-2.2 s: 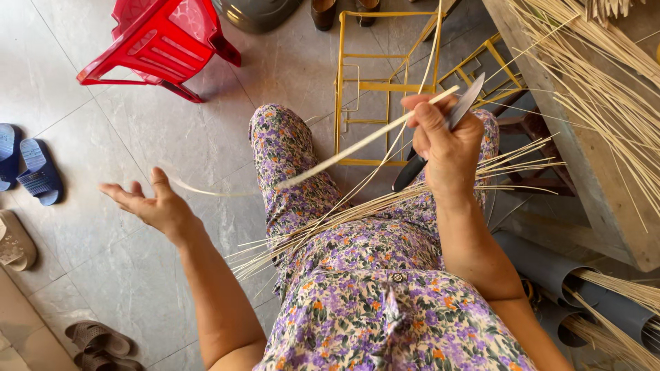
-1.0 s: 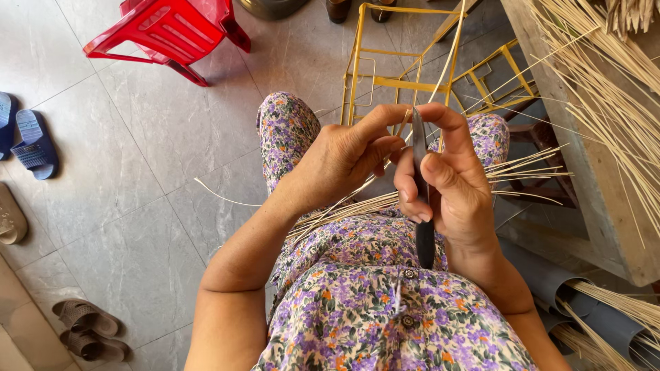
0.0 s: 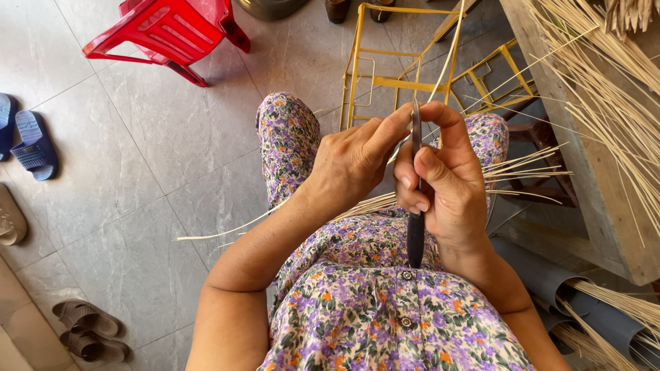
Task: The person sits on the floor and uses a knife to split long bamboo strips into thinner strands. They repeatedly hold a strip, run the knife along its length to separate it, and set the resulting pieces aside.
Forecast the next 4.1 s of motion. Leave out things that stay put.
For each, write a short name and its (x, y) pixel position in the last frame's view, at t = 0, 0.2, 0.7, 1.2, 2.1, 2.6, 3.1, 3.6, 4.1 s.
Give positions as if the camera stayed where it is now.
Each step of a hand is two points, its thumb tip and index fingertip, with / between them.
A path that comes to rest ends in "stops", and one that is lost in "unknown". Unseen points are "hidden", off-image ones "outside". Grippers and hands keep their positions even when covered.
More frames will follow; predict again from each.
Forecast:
left hand: (392, 144)/(410, 102) (400, 146)/(409, 105) (407, 146)/(411, 100) (407, 146)/(415, 98) (406, 132)/(409, 106) (404, 130)/(404, 110) stops
right hand: (429, 151)/(422, 111) (429, 153)/(423, 110) (419, 152)/(423, 110) (427, 135)/(428, 110) (444, 149)/(425, 105) (433, 156)/(423, 113) (425, 154)/(418, 119) (427, 146)/(417, 118) (443, 139)/(428, 123)

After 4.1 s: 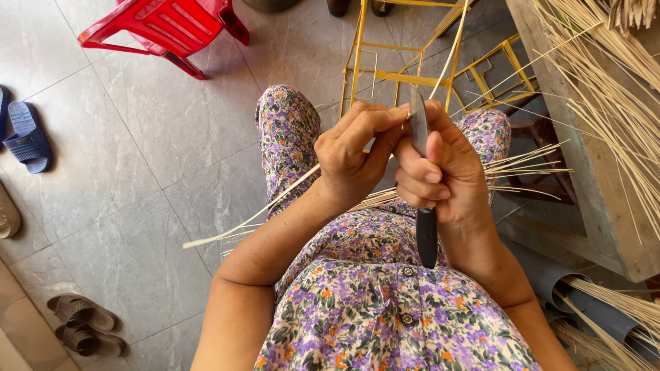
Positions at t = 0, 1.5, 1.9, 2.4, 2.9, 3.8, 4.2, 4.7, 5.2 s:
black-handled knife: (423, 177) (413, 165) (400, 168) (402, 173) (396, 174) (402, 173) (404, 176) (401, 179) (408, 178)
long bamboo strip: (299, 181) (300, 187) (311, 193) (316, 200) (313, 193) (316, 195) (327, 195) (327, 164) (331, 140)
left hand: (403, 119)/(405, 104) (392, 91)/(390, 89) (383, 83)/(379, 81) (377, 81)/(371, 75) (371, 90)/(367, 85) (380, 104)/(377, 100) (377, 94)/(372, 93) (389, 88)/(381, 61) (401, 81)/(397, 78)
right hand: (445, 134)/(429, 116) (432, 129)/(422, 97) (406, 131)/(396, 86) (408, 129)/(392, 87) (399, 128)/(384, 91) (402, 120)/(391, 99) (404, 124)/(388, 101) (397, 129)/(383, 107) (406, 122)/(391, 102)

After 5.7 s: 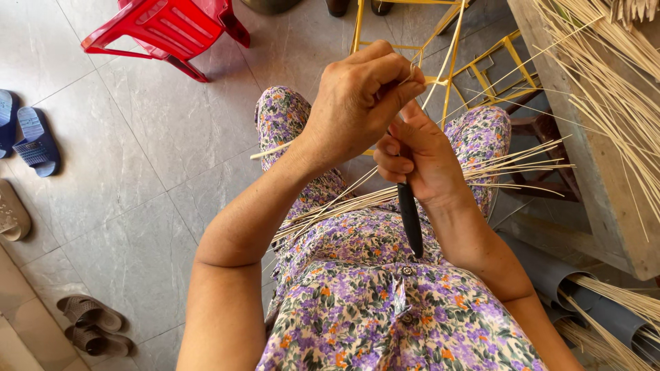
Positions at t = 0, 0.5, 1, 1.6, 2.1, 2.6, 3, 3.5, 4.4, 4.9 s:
black-handled knife: (402, 175) (413, 165) (404, 175) (397, 170) (410, 160) (410, 164) (417, 159) (408, 162) (408, 169) (395, 178)
long bamboo strip: (330, 126) (347, 116) (349, 110) (353, 112) (354, 106) (370, 97) (375, 97) (369, 110) (381, 103) (385, 79)
left hand: (420, 83)/(411, 80) (368, 77)/(368, 57) (381, 94)/(380, 61) (414, 54)/(411, 49) (381, 29)/(391, 19) (385, 86)/(384, 73) (379, 97)/(382, 89) (372, 104)/(383, 104) (377, 109)/(384, 102) (390, 89)/(386, 71)
right hand: (398, 115)/(383, 80) (420, 105)/(401, 89) (405, 110)/(389, 93) (393, 111)/(382, 93) (421, 100)/(394, 73) (418, 114)/(404, 73) (431, 115)/(407, 70) (419, 134)/(398, 85) (419, 131)/(398, 86) (396, 134)/(377, 98)

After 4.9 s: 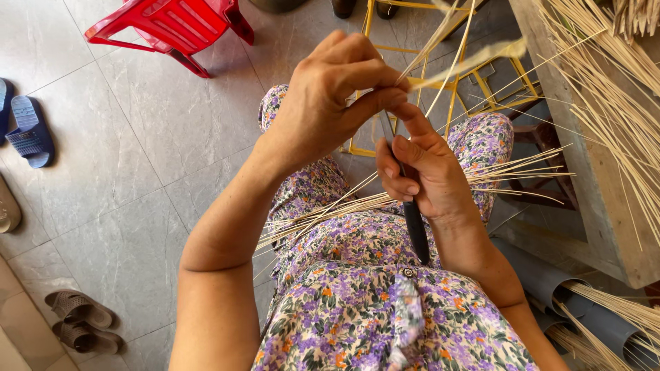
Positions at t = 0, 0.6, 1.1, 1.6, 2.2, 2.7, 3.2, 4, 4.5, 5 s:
black-handled knife: (402, 183) (380, 190) (393, 186) (392, 180) (381, 183) (397, 169) (420, 162) (496, 146) (635, 262) outside
long bamboo strip: (397, 85) (412, 79) (412, 71) (396, 77) (399, 69) (382, 49) (389, 34) (578, 31) hidden hidden
thin split bamboo strand: hidden hidden hidden hidden hidden hidden hidden (190, 15) (332, 18) (501, 291)
left hand: (402, 95)/(399, 78) outside/(405, 9) (409, 75)/(401, 67) unknown
right hand: (405, 140)/(387, 103) (361, 139)/(347, 121) (374, 129)/(360, 111) (375, 124)/(360, 106) (368, 129)/(356, 114) (380, 119)/(370, 104) (409, 103)/(404, 82) (529, 82)/(522, 62) outside outside

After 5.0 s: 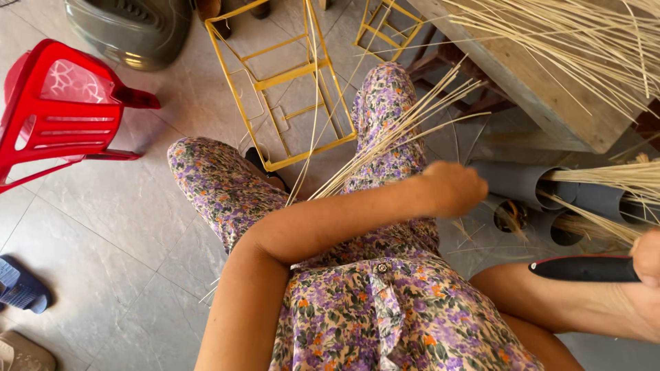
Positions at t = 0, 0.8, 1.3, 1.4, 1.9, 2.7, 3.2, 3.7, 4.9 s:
black-handled knife: (629, 270) (512, 157) (504, 167) (514, 164) (590, 205) (338, 208) (490, 128) (528, 116) (334, 179)
long bamboo strip: hidden (539, 88) (532, 100) (542, 99) (441, 95) (308, 91) (101, 164) (111, 175) (215, 198)
thin split bamboo strand: (461, 227) (416, 199) (451, 120) (464, 107) (441, 117) (454, 106) (454, 106) (504, 77) hidden
left hand: (470, 198)/(470, 192) (381, 196)/(387, 184) (417, 162)/(424, 165) (421, 158)/(431, 160) (415, 170)/(423, 161) (275, 136)/(308, 126) (216, 177)/(212, 169) (207, 173)/(202, 166) (267, 182)/(254, 161)
right hand: outside (539, 143)/(543, 90) (528, 152)/(535, 99) (545, 158)/(542, 127) (647, 160)/(622, 149) (308, 189)/(282, 173) (462, 110)/(472, 99) (512, 95)/(515, 93) (316, 161)/(295, 134)

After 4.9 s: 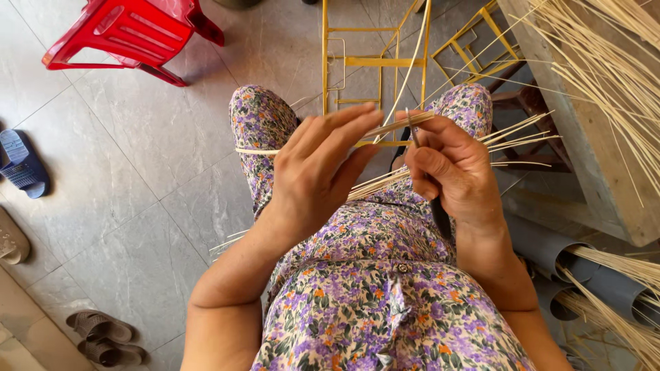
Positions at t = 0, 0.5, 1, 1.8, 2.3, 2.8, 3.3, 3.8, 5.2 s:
black-handled knife: (428, 173) (424, 178) (422, 180) (420, 175) (414, 172) (407, 170) (404, 173) (373, 180) (395, 152)
long bamboo strip: (309, 148) (280, 185) (278, 186) (278, 183) (281, 175) (288, 159) (356, 111) (343, 103) (349, 82)
left hand: (370, 152)/(370, 126) (382, 134)/(392, 103) (384, 141)/(394, 106) (387, 136)/(401, 102) (389, 123)/(388, 108) (372, 119)/(379, 108) (410, 83)/(399, 73) (396, 17)/(378, 1) (389, 50)/(381, 30)
right hand: (421, 149)/(404, 116) (441, 139)/(417, 99) (434, 147)/(415, 109) (429, 132)/(415, 106) (419, 126)/(402, 97) (414, 116)/(397, 95) (397, 109)/(375, 77) (340, 122)/(332, 120) (374, 78)/(357, 69)

